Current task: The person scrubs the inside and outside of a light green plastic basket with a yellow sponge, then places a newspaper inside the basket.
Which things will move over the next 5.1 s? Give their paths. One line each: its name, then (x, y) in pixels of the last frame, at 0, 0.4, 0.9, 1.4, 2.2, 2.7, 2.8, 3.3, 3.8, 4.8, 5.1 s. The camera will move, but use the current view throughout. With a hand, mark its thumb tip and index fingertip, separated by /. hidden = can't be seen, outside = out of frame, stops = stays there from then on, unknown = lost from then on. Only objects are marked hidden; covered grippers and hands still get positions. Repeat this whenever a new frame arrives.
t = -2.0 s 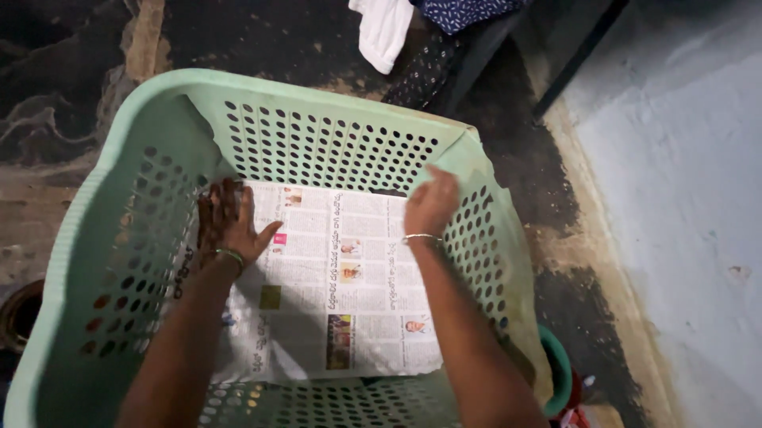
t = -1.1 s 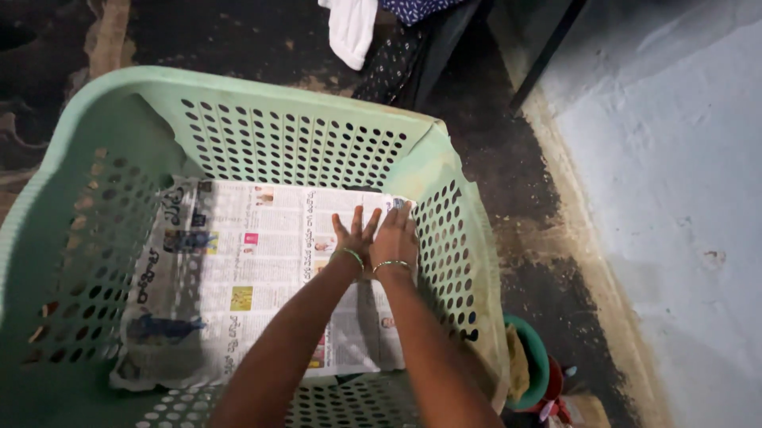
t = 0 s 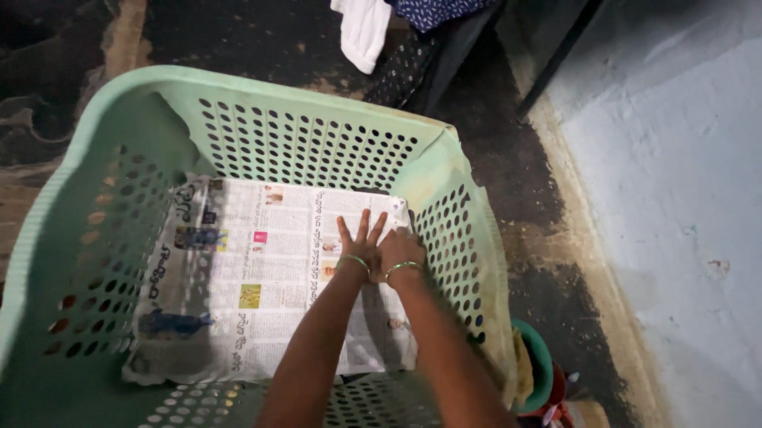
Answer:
newspaper sheet: (281, 281) (278, 279) (285, 277) (283, 282) (297, 286) (313, 284) (320, 283) (321, 278) (318, 280) (322, 271) (320, 272)
left hand: (383, 271)/(394, 224) (395, 288)/(389, 229) (398, 272)/(390, 225) (393, 282)/(389, 226) (260, 217)/(216, 182) (249, 249)/(232, 241) (251, 245)/(234, 238) unknown
right hand: (384, 264)/(395, 238) (395, 234)/(410, 233) (359, 232)/(373, 212) (395, 223)/(406, 194) (330, 247)/(368, 204) (329, 246)/(366, 203) (317, 246)/(351, 201) (194, 375)/(172, 353) (323, 355)/(324, 356) (368, 216)/(379, 219) (296, 275)/(284, 236)

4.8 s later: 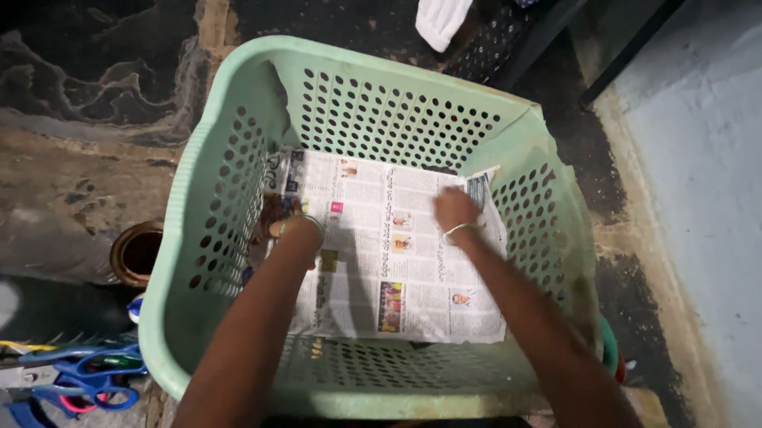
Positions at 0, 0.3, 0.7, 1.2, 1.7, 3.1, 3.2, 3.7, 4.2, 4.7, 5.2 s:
newspaper sheet: (379, 246) (377, 246) (373, 249) (375, 246) (374, 251) (376, 246) (378, 247) (374, 249) (373, 258) (387, 289) (387, 289)
left hand: (316, 249)/(303, 230) (317, 250)/(303, 228) (320, 251)/(306, 225) (316, 259)/(304, 231) (302, 261)/(294, 226) (312, 268)/(307, 243) (313, 268)/(307, 244) (311, 269)/(300, 250) (309, 264)/(294, 247) (415, 259)/(425, 245) (553, 342)/(552, 339)
right hand: (430, 196)/(439, 200) (359, 246)/(350, 208) (353, 214)/(375, 180) (422, 204)/(450, 177) (444, 263)/(458, 223) (373, 296)/(392, 297) (347, 298)/(356, 301) (418, 303)/(432, 301) (439, 296)/(460, 289) (541, 234)/(535, 223) (564, 327)/(579, 320)

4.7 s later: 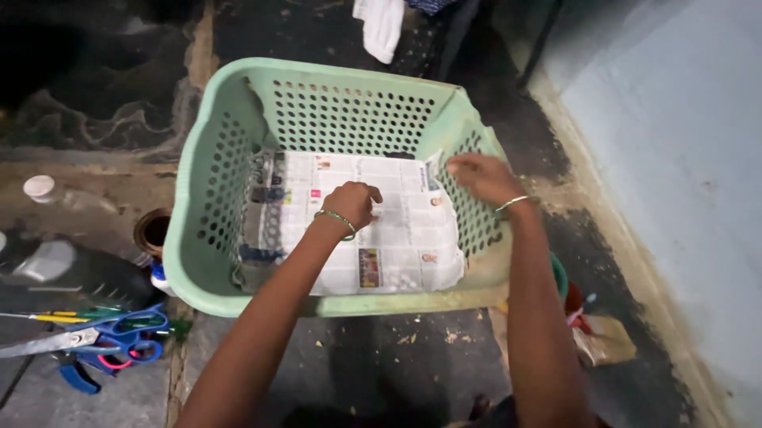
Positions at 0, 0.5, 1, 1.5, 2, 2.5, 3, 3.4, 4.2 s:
yellow sponge cloth: hidden (520, 287) (566, 190) (294, 185) (278, 197) (263, 186) (233, 230) (311, 155) (470, 190)
clear plastic bottle with white cap: (83, 212) (83, 212) (83, 212) (83, 212) (79, 216) outside (224, 251) (270, 253) (369, 181)
left hand: (368, 217)/(375, 206) (476, 247)/(477, 247) (456, 241)/(457, 234) (107, 158)/(52, 135) (63, 200)/(26, 184) outside (141, 111)/(141, 57) (119, 110)/(134, 57) (413, 230)/(365, 155)
right hand: (454, 173)/(452, 169) (513, 260)/(526, 254) (579, 182)/(574, 182) (302, 166)/(294, 169) (287, 178)/(275, 182) (275, 182)/(269, 154) (218, 244)/(239, 182) (311, 173)/(294, 154) (479, 189)/(497, 150)

